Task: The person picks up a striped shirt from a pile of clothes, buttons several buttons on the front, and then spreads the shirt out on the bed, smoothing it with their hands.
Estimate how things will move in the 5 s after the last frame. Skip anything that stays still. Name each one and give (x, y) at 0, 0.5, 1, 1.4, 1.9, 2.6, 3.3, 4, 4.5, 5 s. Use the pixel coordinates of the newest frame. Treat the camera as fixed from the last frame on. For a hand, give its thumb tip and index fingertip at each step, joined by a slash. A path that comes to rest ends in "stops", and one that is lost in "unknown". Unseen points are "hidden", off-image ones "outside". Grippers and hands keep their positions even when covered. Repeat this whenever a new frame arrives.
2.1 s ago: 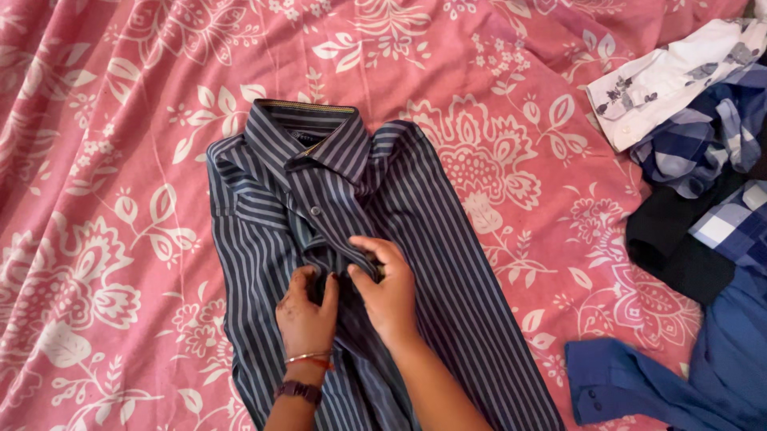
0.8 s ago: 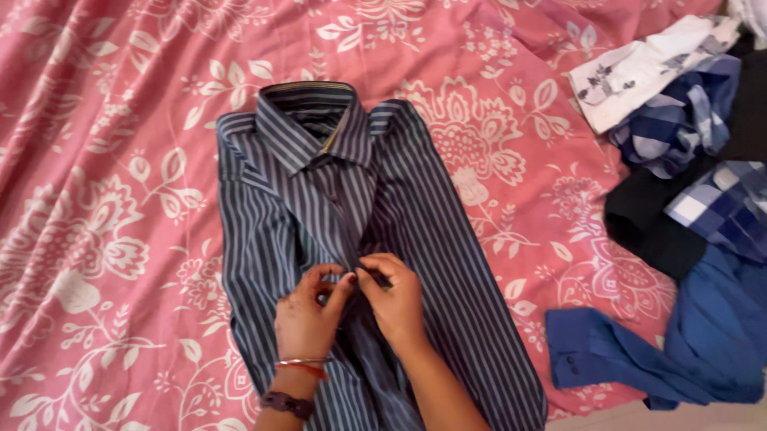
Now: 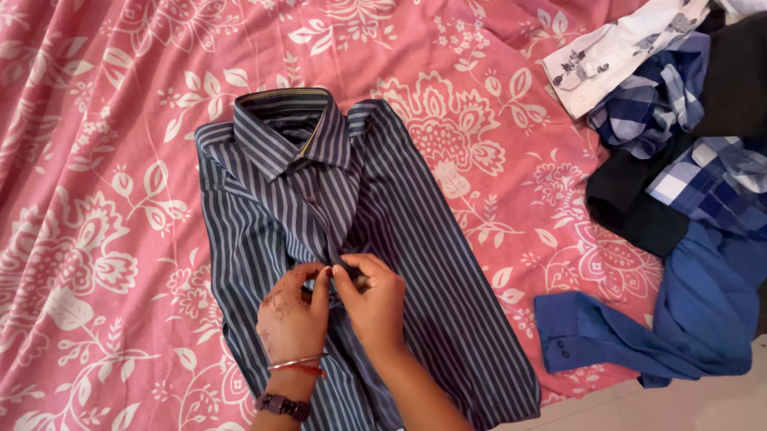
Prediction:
dark striped button-up shirt: (350, 269) (352, 266) (351, 262) (350, 258) (348, 259) (349, 254) (360, 274) (351, 256) (336, 250) (345, 253)
left hand: (326, 270)/(320, 272) (326, 275)/(321, 277) (326, 269)/(320, 270) (322, 263)/(309, 266) (307, 260)/(304, 267) (328, 296)/(327, 264) (346, 300)/(330, 292) (318, 289)/(317, 280) (310, 297)/(313, 290) (331, 300)/(321, 291)
right hand: (335, 266)/(340, 257) (338, 277)/(335, 271) (351, 263)/(340, 266) (322, 263)/(320, 261) (320, 263)/(321, 262) (350, 288)/(349, 257) (367, 255)/(362, 251) (341, 294)/(329, 272) (317, 284)/(323, 262) (323, 282)/(331, 267)

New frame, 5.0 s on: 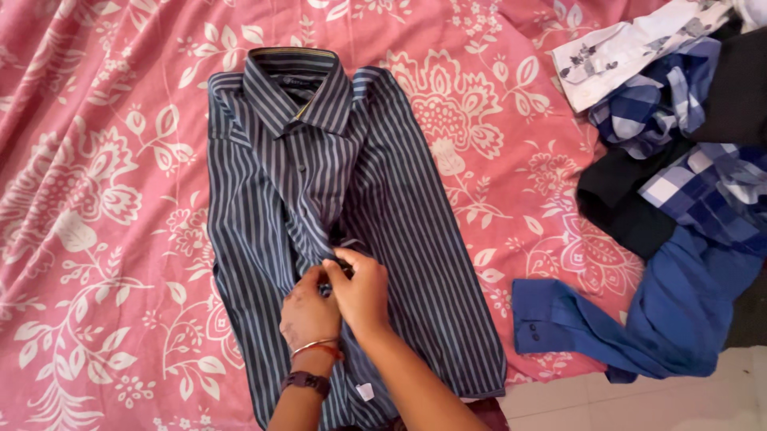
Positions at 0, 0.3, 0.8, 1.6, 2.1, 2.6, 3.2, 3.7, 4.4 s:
left hand: (333, 280)/(324, 272) (326, 275)/(322, 281) (318, 266)/(314, 268) (323, 264)/(320, 268) (325, 267)/(314, 278) (320, 265)/(317, 270) (330, 264)/(325, 260) (337, 264)/(326, 267) (332, 252)/(322, 259)
right hand: (325, 260)/(333, 249) (329, 253)/(334, 242) (331, 266)/(338, 263) (340, 271)/(345, 258) (332, 275)/(335, 259) (334, 274)/(335, 263) (357, 264)/(345, 261) (339, 263)/(336, 261) (350, 258)/(345, 263)

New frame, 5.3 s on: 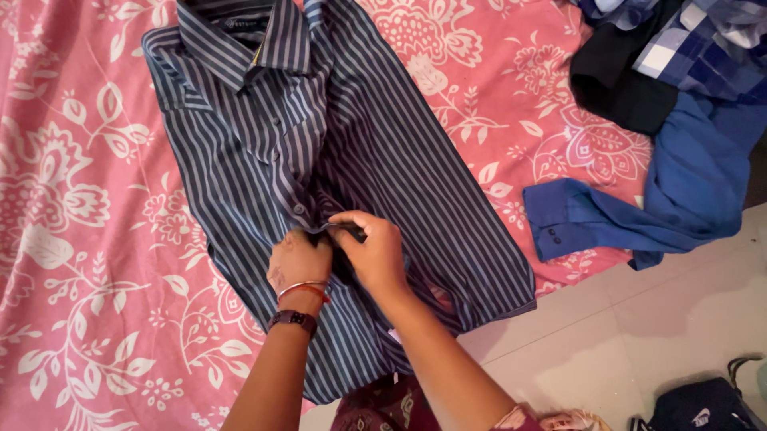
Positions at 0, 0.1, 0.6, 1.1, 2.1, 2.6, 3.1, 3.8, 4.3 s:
dark striped button-up shirt: (330, 186) (331, 184) (314, 176) (311, 164) (310, 170) (307, 167) (308, 162) (299, 171) (302, 172)
left hand: (323, 235)/(310, 243) (323, 231)/(310, 237) (318, 262)/(327, 257) (321, 265)/(313, 274) (334, 252)/(326, 259) (331, 257)/(323, 264) (327, 248)/(327, 251) (328, 231)/(317, 232) (315, 242)/(316, 252)
right hand: (331, 230)/(331, 219) (335, 228)/(337, 219) (327, 244)/(337, 241) (339, 254)/(349, 253) (349, 258)/(356, 246) (344, 262)/(347, 249) (356, 245)/(346, 247) (332, 238)/(332, 235) (327, 247)/(331, 243)

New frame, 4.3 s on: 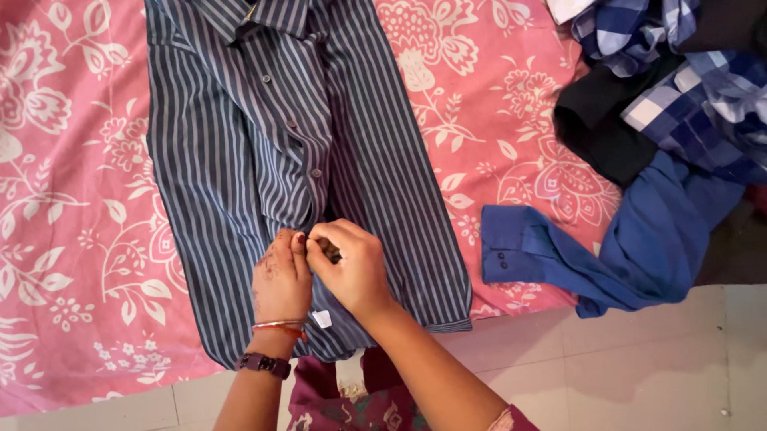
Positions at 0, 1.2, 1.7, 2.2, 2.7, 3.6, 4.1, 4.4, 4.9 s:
dark striped button-up shirt: (297, 168) (327, 171) (321, 174) (330, 171) (362, 189) (357, 172) (338, 168) (342, 167) (332, 171)
left hand: (300, 236)/(299, 246) (323, 259)/(312, 248) (319, 258)/(299, 246) (318, 291)/(306, 283) (351, 333)/(337, 319) (331, 331)/(327, 328) (359, 321)/(353, 319) (370, 315)/(364, 319) (358, 311)/(354, 314)
right hand: (311, 240)/(315, 236) (338, 248)/(339, 240) (336, 255)/(341, 241) (341, 289)/(341, 260) (368, 309)/(362, 287) (359, 331)/(361, 321) (375, 322)/(369, 312) (383, 308)/(378, 301) (370, 313)/(374, 301)

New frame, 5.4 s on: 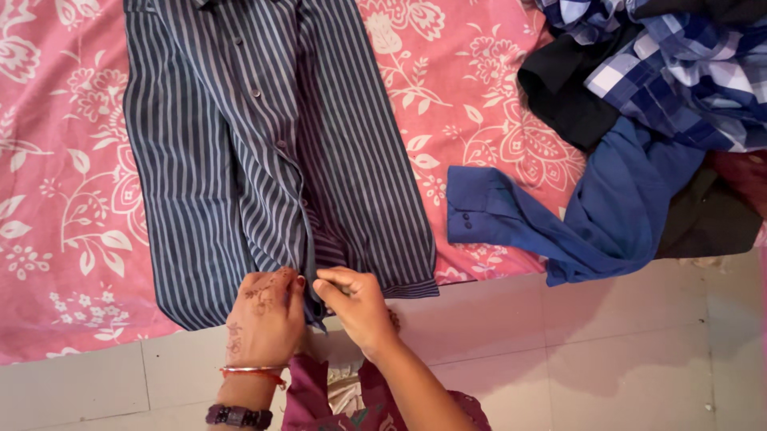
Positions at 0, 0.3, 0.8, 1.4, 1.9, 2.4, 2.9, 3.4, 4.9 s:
dark striped button-up shirt: (273, 129) (275, 131) (277, 132) (274, 131) (283, 122) (295, 114) (288, 128) (275, 129) (272, 132)
left hand: (299, 279)/(295, 281) (296, 283)/(294, 279) (300, 276)/(291, 293) (287, 274)/(284, 284) (311, 300)/(293, 286) (302, 328)/(295, 323) (295, 327)/(291, 329) (294, 327)/(285, 346) (292, 341)/(287, 344)
right hand: (319, 284)/(315, 275) (319, 280)/(310, 275) (306, 278)/(302, 272) (304, 268)/(300, 269) (327, 293)/(322, 262) (345, 305)/(346, 277) (336, 332)/(326, 305) (323, 334)/(319, 316) (305, 346)/(310, 330)

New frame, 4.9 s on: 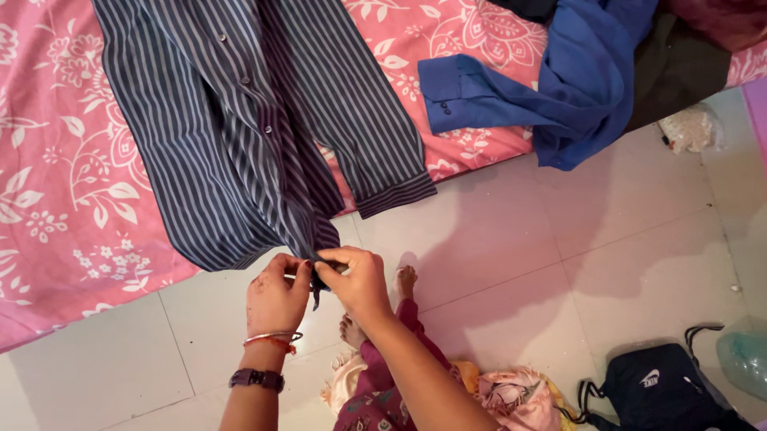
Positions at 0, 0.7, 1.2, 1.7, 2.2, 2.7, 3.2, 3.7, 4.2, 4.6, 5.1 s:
dark striped button-up shirt: (258, 93) (255, 99) (259, 100) (254, 97) (252, 100) (260, 69) (260, 69) (260, 69) (249, 67) (251, 68) (242, 34)
left hand: (307, 265)/(302, 271) (295, 259)/(292, 267) (294, 255)/(300, 265) (294, 247)/(293, 255) (310, 236)/(305, 239) (295, 144)/(284, 126) (247, 15)/outside outside outside outside outside
right hand: (319, 266)/(322, 253) (321, 254)/(310, 261) (310, 259)/(309, 256) (310, 253)/(313, 247) (318, 216)/(313, 220) (314, 150)/(306, 149) (280, 8)/(273, 6) outside outside outside outside

